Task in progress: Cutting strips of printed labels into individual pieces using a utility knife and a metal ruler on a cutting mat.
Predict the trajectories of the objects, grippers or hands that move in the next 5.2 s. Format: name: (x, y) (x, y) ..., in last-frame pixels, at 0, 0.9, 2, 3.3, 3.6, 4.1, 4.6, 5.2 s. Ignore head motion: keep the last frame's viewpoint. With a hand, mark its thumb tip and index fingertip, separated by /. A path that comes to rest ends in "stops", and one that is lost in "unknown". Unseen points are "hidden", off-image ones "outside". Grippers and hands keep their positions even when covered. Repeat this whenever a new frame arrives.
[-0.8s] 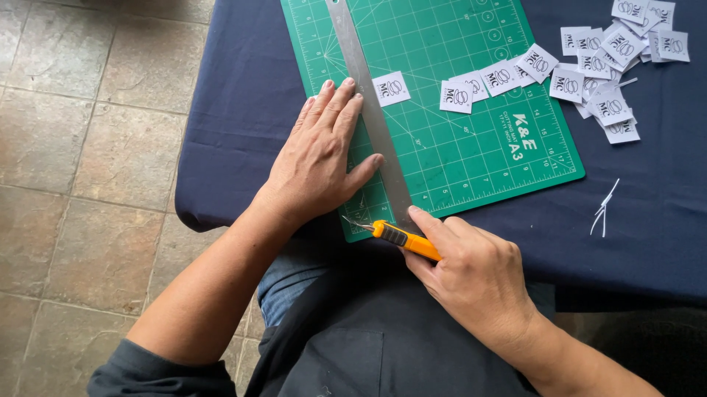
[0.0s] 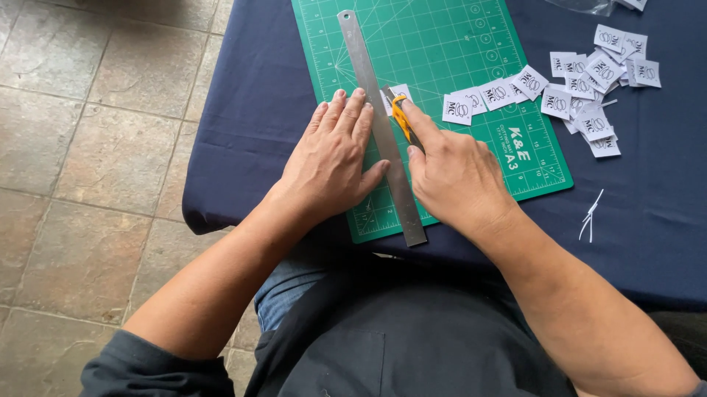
yellow and black utility knife: (407, 124) (410, 151) (417, 236) (379, 240) (379, 239) (397, 218) (380, 128) (371, 130)
metal ruler: (381, 127) (381, 127) (381, 122) (349, 122) stops
left hand: (390, 165)/(370, 105) (392, 163)/(371, 104) (358, 146)/(340, 132) (360, 157)/(342, 112) (362, 155)/(343, 109) (363, 156)/(344, 108) (365, 156)/(345, 112) (362, 152)/(347, 115)
right hand: (414, 151)/(405, 99) (420, 185)/(411, 132) (406, 254)/(426, 211) (379, 250)/(386, 213) (379, 250)/(387, 212) (386, 234)/(391, 205) (389, 154)/(379, 106) (382, 159)/(373, 112)

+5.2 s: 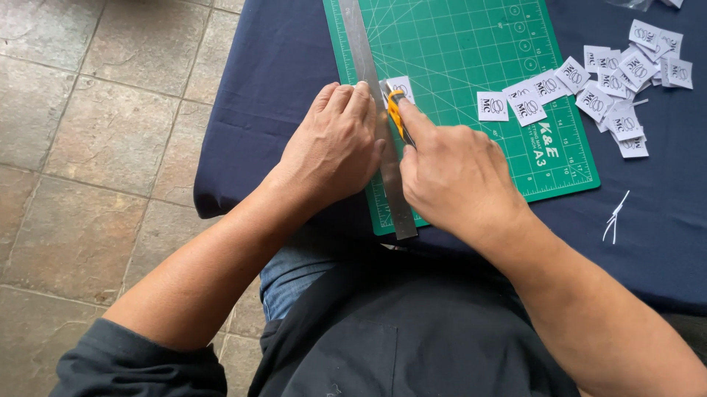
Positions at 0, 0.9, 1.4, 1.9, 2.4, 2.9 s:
yellow and black utility knife: (400, 119) (414, 190) (463, 232) (633, 241) (666, 240) outside
metal ruler: (377, 112) (375, 115) (404, 121) (602, 107) (662, 103) outside
white printed MC label: (398, 92) (398, 92) (398, 92) (408, 97) (445, 106) (445, 106)
white printed MC label: hidden (365, 104) (365, 104) (381, 101) (385, 102) (439, 98)
left hand: (385, 142)/(372, 102) (364, 149)/(363, 106) (372, 152)/(366, 126) (428, 165)/(398, 106) (333, 83)/(328, 41) (441, 186)/(424, 100)
right hand: (411, 151)/(402, 100) (393, 231)/(426, 181) (453, 258)/(500, 273) (592, 257)/(611, 239) (621, 253)/(623, 241) (654, 235)/(683, 221)

